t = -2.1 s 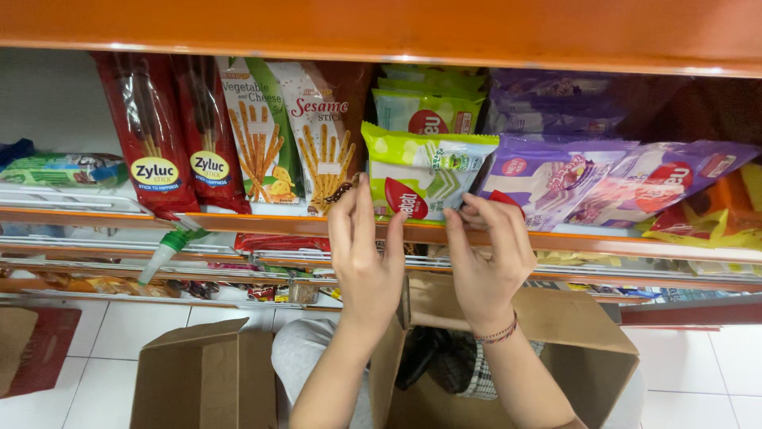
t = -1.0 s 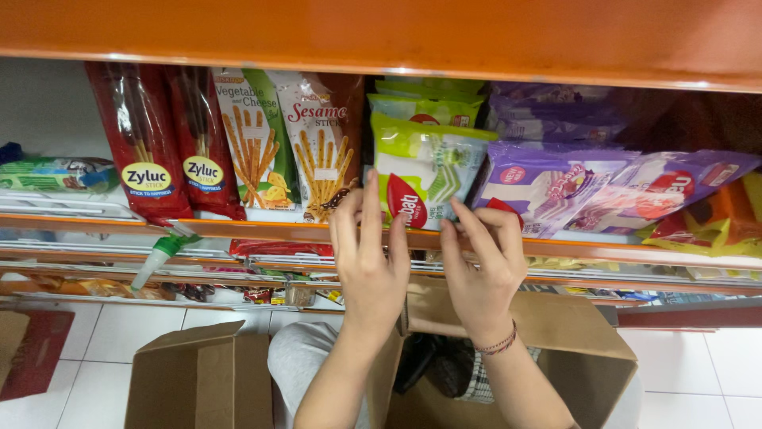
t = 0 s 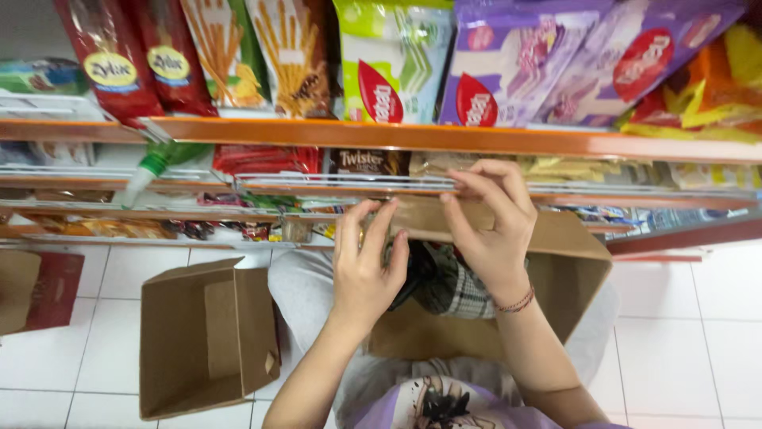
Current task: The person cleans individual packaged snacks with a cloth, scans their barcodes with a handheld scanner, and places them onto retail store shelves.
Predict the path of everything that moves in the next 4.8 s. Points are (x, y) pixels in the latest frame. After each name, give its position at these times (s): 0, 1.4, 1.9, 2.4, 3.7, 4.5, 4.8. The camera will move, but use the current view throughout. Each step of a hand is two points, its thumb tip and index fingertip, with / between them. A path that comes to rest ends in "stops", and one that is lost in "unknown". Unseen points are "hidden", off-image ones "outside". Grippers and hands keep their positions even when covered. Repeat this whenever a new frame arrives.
red Zyluc stick pack: hidden (435, 270) (443, 259) (478, 310) (512, 328) (515, 329) (507, 340)
black handheld barcode scanner: (417, 272) (406, 291) (408, 300) (460, 332) hidden (450, 298) (450, 298)
olive green cloth: hidden (418, 282) (418, 282) (418, 282) (422, 275) (480, 309) (460, 328)
left hand: (399, 234)/(391, 203) (412, 315)/(389, 293) (413, 327)/(396, 319) (464, 352)/(451, 332) (419, 283)/(426, 269) (490, 349)/(477, 285) (486, 347)/(481, 295)
right hand: (448, 194)/(455, 172) (454, 276)/(453, 263) (456, 272)/(469, 248) (483, 325)/(503, 307) (542, 352)/(572, 320) (511, 313)/(531, 294) (525, 303)/(503, 290)

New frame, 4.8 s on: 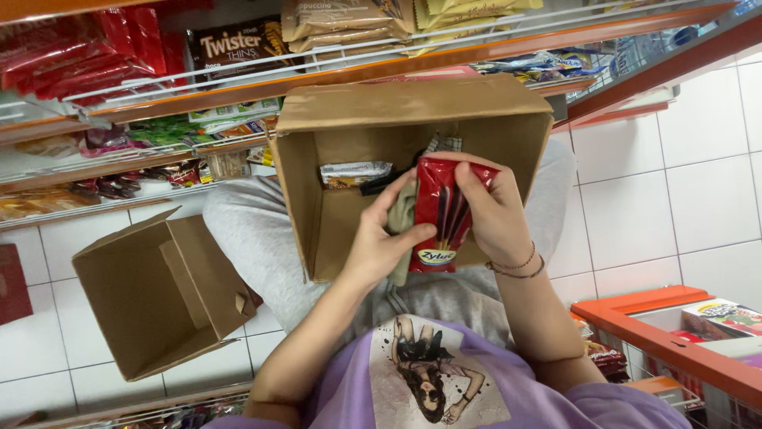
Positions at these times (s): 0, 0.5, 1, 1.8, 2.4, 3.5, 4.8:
red Zyluc stick pack: (445, 214) (478, 169) (465, 157) (516, 150) (487, 169) (456, 142) (588, 214)
olive green cloth: (402, 217) (432, 172) (439, 176) (384, 218) (415, 215) (443, 165) (375, 207)
black-and-white checkered cloth: (443, 144) (443, 144) (443, 144) (443, 144) (443, 144) hidden (440, 169)
left hand: (431, 229)/(417, 174) (442, 212)/(441, 167) (443, 207)/(466, 182) (379, 214)/(385, 188) (418, 240)/(421, 205) (438, 200)/(459, 174) (433, 186)/(441, 170)
right hand: (458, 165)/(434, 158) (502, 156)/(457, 138) (493, 148)/(430, 128) (635, 112)/(592, 60) (561, 123)/(526, 96) (485, 149)/(437, 112) (656, 200)/(622, 179)

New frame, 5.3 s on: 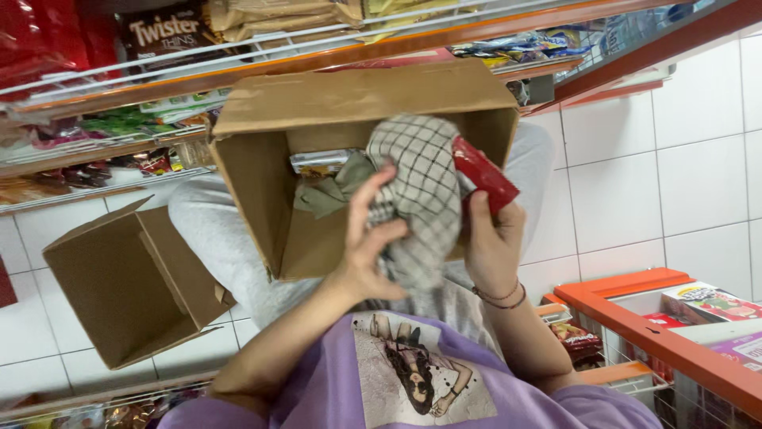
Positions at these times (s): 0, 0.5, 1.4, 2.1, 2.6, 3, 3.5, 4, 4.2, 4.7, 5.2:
red Zyluc stick pack: (479, 173) (433, 157) (499, 158) (449, 169) (439, 149) (474, 142) (479, 157) (456, 147) (490, 144) (519, 142) (521, 136)
black handheld barcode scanner: (399, 152) (399, 152) (399, 152) (399, 152) (399, 152) (399, 152) (399, 152) (399, 152) (399, 152) (395, 158) (398, 186)
black-and-white checkered cloth: (417, 197) (405, 193) (361, 201) (426, 224) (402, 179) (384, 191) (328, 164) stops
left hand: (439, 270)/(409, 225) (428, 243)/(423, 209) (374, 232)/(368, 195) (450, 261)/(434, 190) (425, 216)/(422, 165) (391, 219)/(414, 204) (413, 218)/(398, 156) (421, 194)/(437, 162) (402, 164)/(408, 153) (378, 179)/(377, 159) (394, 222)/(391, 174)
right hand: (478, 191)/(464, 172) (450, 190)/(422, 163) (603, 145)/(538, 104) (498, 181)/(440, 147) (484, 170)/(427, 147) (552, 125)/(507, 75) (537, 147)/(522, 96) (471, 189)/(470, 154) (500, 181)/(501, 152) (516, 181)/(524, 153) (501, 187)/(523, 152)

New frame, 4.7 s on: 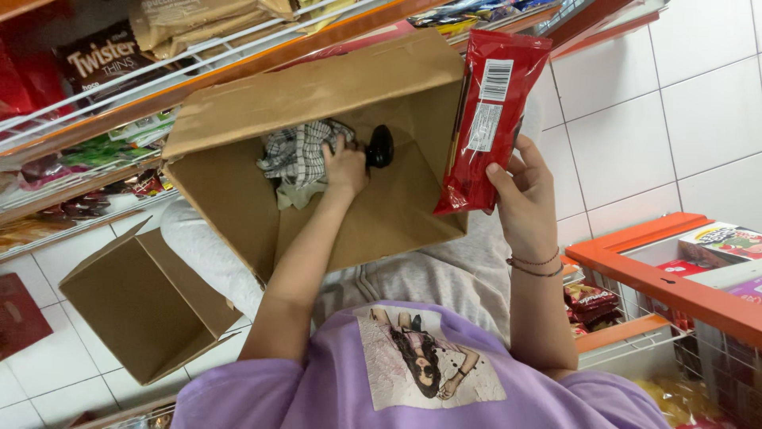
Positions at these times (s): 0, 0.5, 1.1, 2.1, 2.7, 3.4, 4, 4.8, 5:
red Zyluc stick pack: (491, 122) (488, 118) (422, 166) (420, 171) (230, 212) outside outside outside outside
black handheld barcode scanner: (379, 148) (374, 182) (358, 235) (328, 182) hidden hidden (297, 209) stops
left hand: (363, 172)/(360, 151) (373, 219)/(366, 170) (356, 258)/(341, 223) (342, 208)/(310, 188) (281, 236)/(249, 195) (78, 284)/outside outside outside outside
right hand: (492, 165)/(498, 133) (474, 174)/(493, 134) (468, 193)/(456, 158) (438, 210)/(435, 170) (318, 241)/(295, 169) (119, 256)/(93, 197) outside outside outside

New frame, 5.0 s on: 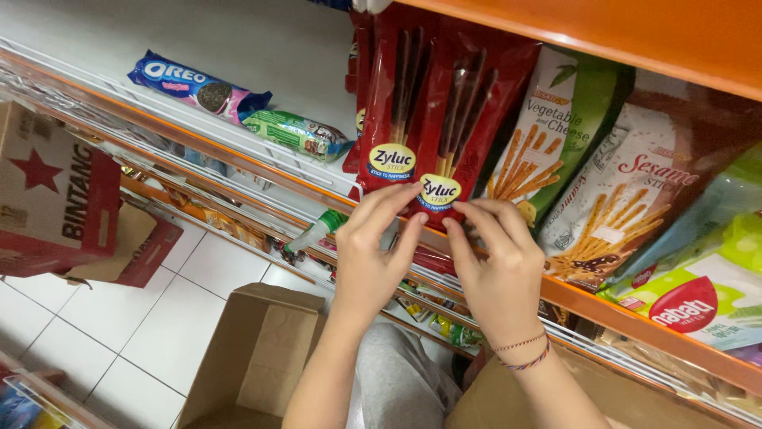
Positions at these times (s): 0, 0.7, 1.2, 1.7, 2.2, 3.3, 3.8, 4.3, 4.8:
black handheld barcode scanner: outside outside outside (522, 418) outside outside stops
olive green cloth: outside outside outside outside outside outside outside outside (520, 407)
black-and-white checkered cloth: (530, 398) (530, 398) (530, 398) (530, 398) outside outside stops
white and brown sesame stick pack: hidden hidden hidden hidden (504, 397) (543, 403) outside outside outside
left hand: (422, 214)/(418, 181) (450, 318)/(451, 309) outside (505, 421)/(523, 376) outside outside/(555, 423) outside outside (516, 421)/(528, 386)
right hand: (450, 225)/(459, 203) (470, 236)/(485, 236) outside outside outside/(569, 413) (566, 419)/(565, 406) outside outside outside

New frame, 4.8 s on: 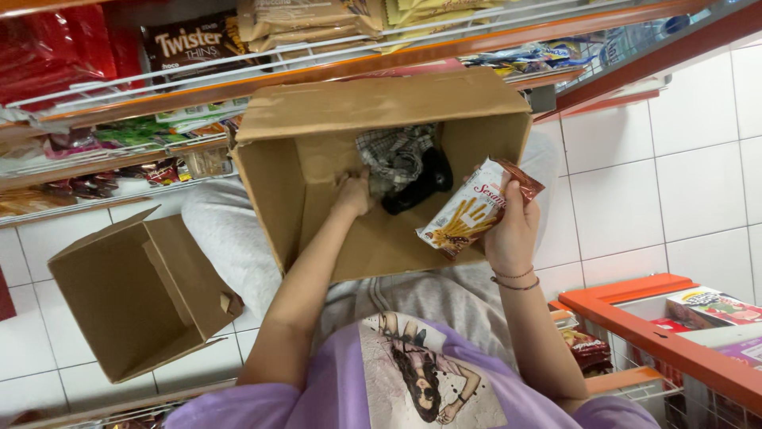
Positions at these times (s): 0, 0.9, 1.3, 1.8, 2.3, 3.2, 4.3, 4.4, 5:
olive green cloth: (374, 185) (402, 203) (403, 207) (401, 215) (359, 219) (446, 204) (357, 170) stops
black-and-white checkered cloth: (394, 153) (394, 153) (394, 153) (394, 153) (394, 153) (394, 153) (412, 151) (411, 154) (425, 212)
white and brown sesame stick pack: (479, 209) (429, 176) (423, 172) (416, 166) (466, 177) (416, 147) (563, 181) (566, 182) (503, 181)
left hand: (375, 197)/(368, 163) (427, 222)/(389, 188) (426, 242)/(425, 198) (407, 246)/(427, 211) (358, 229)/(359, 190) (464, 249)/(469, 218) (416, 174)/(408, 134) (404, 166)/(406, 129) (392, 232)/(385, 212)
right hand: (514, 182)/(494, 168) (444, 174)/(404, 150) (430, 192)/(396, 173) (463, 146)/(410, 114) (553, 134)/(503, 122) (464, 192)/(426, 176) (625, 173)/(573, 141) (629, 174)/(573, 143) (520, 187)/(490, 155)

